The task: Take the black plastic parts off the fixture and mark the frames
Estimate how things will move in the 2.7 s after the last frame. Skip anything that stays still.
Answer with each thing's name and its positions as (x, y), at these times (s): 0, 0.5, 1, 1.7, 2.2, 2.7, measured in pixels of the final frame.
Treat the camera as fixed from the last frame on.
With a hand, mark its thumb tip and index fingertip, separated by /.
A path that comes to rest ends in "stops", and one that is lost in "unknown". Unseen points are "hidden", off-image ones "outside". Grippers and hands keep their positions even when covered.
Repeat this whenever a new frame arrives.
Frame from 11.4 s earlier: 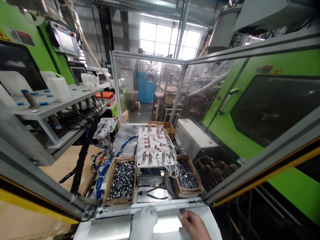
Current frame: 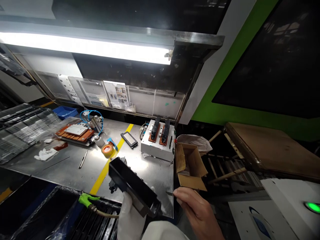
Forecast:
black plastic frame housing: (134, 187) (136, 188) (137, 189) (136, 193) (142, 199) (144, 201)
thin metal scraper knife: (171, 193) (158, 210) (154, 208) (158, 210) (151, 206) (153, 189)
right hand: (180, 200)/(172, 194) (169, 215)/(160, 211) (166, 210)/(157, 209) (168, 213)/(159, 210) (165, 206)/(155, 207) (165, 193)/(156, 190)

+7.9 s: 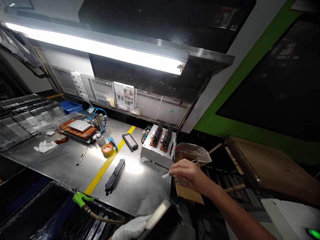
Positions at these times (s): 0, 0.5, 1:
black plastic frame housing: hidden (142, 193) (140, 185)
thin metal scraper knife: (167, 175) (172, 178) (164, 201)
right hand: (176, 174)/(169, 174) (167, 164)/(167, 167) (171, 208)/(166, 198)

